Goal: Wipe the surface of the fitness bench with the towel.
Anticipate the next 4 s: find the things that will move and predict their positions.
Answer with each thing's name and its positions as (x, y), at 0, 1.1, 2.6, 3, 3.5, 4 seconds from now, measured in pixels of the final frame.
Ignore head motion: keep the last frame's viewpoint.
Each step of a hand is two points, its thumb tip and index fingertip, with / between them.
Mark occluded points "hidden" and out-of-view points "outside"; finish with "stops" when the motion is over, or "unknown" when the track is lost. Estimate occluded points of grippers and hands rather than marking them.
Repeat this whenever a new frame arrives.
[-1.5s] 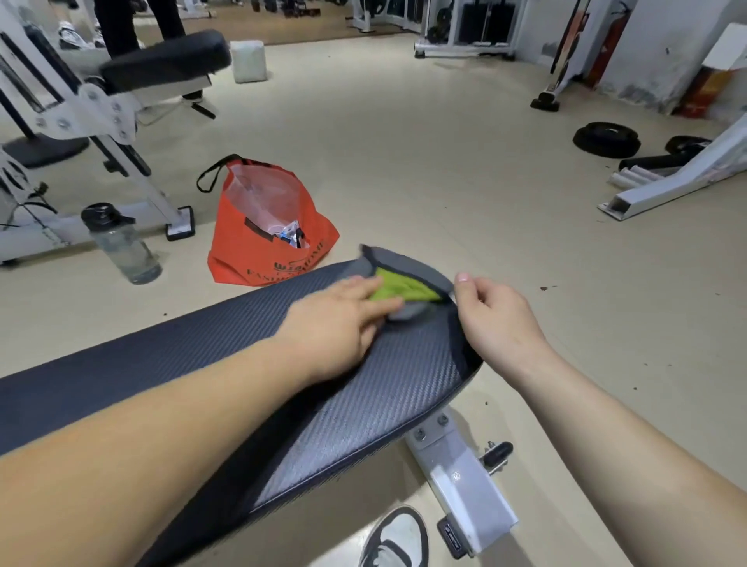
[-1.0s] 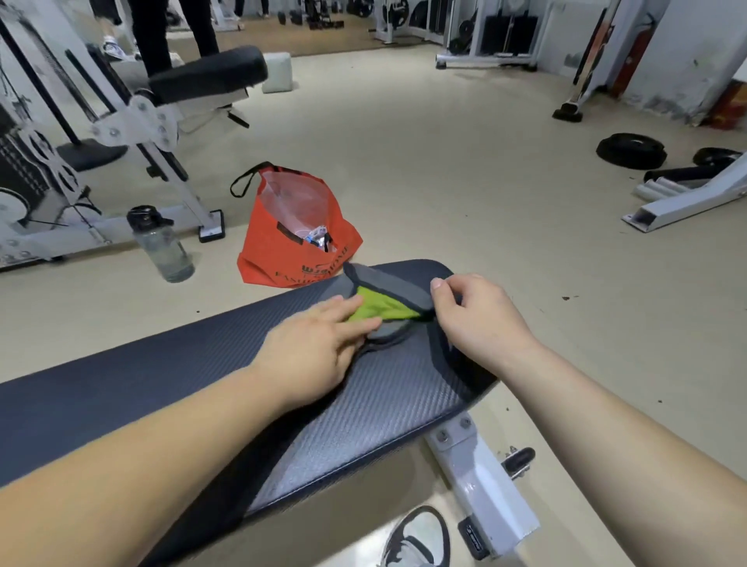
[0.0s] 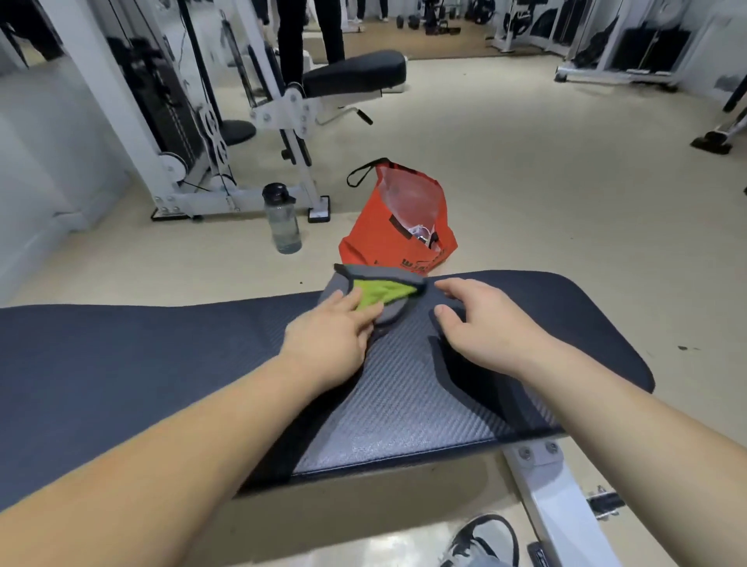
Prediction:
gray and green towel: (373, 293) (292, 360) (264, 404) (255, 373) (198, 383) (169, 376)
left hand: (371, 324)/(381, 306) (298, 412)/(313, 383) (204, 356)/(222, 335) (173, 372)/(189, 358) (110, 380)/(132, 364) (28, 391)/(68, 360)
right hand: (440, 306)/(437, 281) (333, 325)/(341, 322) (253, 414)/(296, 386) (231, 388)/(264, 359) (176, 390)/(219, 364) (142, 376)/(189, 353)

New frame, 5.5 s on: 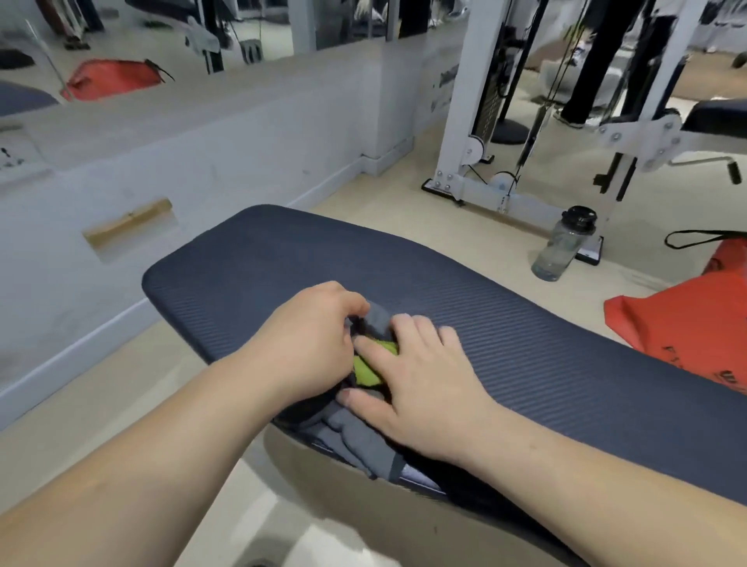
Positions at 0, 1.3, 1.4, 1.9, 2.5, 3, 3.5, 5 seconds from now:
gray and green towel: (368, 386) (276, 328) (280, 285) (210, 263) (319, 318) (385, 268) (353, 336) (377, 228)
left hand: (344, 320)/(372, 307) (182, 310)/(204, 290) (165, 307)/(182, 286) (126, 290)/(147, 265) (231, 276)/(248, 254) (261, 290)/(277, 269) (373, 388)/(376, 311) (398, 226)/(393, 230)
right hand: (348, 386)/(364, 345) (269, 316)/(307, 295) (273, 273)/(312, 261) (203, 251)/(236, 229) (305, 307)/(357, 294) (391, 262)/(435, 257) (417, 275)/(413, 251) (502, 273)/(495, 281)

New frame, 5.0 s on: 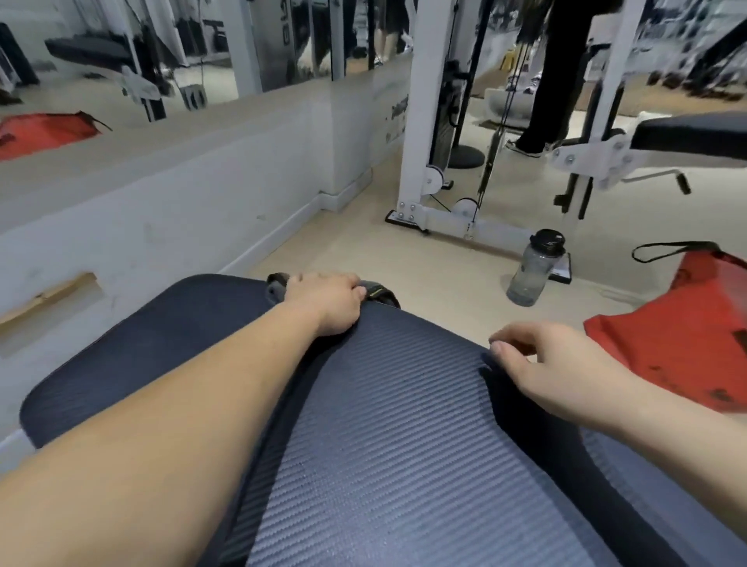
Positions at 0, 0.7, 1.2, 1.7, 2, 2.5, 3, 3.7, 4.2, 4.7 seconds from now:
gray and green towel: (338, 291) (346, 305) (626, 398) (732, 454) outside outside hidden outside outside outside
left hand: (362, 287)/(358, 290) (378, 307)/(377, 299) (710, 424)/(680, 426) outside/(720, 441) outside outside unknown
right hand: (493, 344)/(485, 351) (562, 382)/(553, 391) outside outside outside outside unknown

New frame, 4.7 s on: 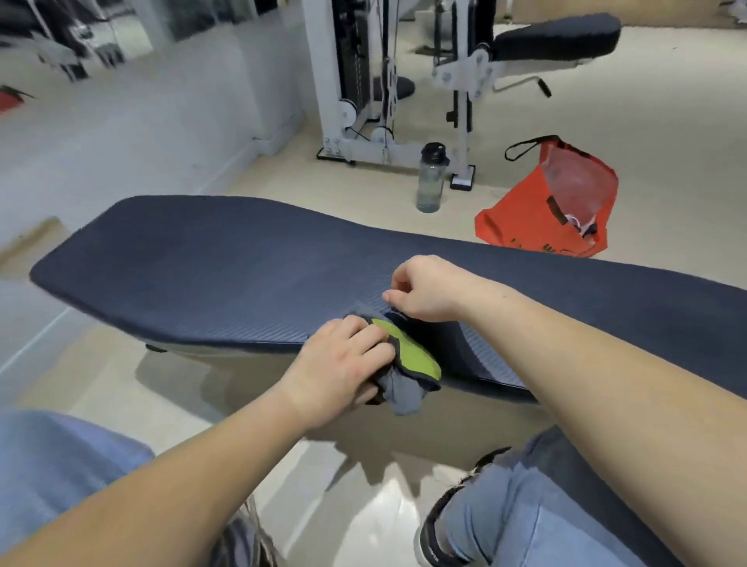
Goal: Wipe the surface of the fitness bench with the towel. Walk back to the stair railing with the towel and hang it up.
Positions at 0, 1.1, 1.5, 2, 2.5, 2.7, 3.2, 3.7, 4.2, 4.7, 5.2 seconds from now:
gray and green towel: (394, 360) (124, 330) (52, 304) (39, 271) (96, 198) (98, 199) (78, 226) (86, 260) (132, 286) (248, 256) (377, 263)
left hand: (366, 383)/(378, 358) (153, 330)/(125, 338) (65, 292)/(45, 299) (43, 279)/(30, 275) (98, 206)/(101, 199) (97, 207)/(104, 202) (87, 241)/(95, 226) (103, 284)/(114, 256) (95, 246)/(131, 253) (206, 194)/(237, 238) (351, 244)/(352, 244)
right hand: (386, 293)/(405, 307) (159, 296)/(170, 302) (128, 282)/(133, 288) (96, 276)/(103, 245) (102, 280)/(102, 244) (99, 280)/(102, 245) (100, 260)/(131, 230) (148, 229)/(175, 260) (145, 207)/(172, 241) (259, 203)/(258, 214) (396, 211)/(376, 225)

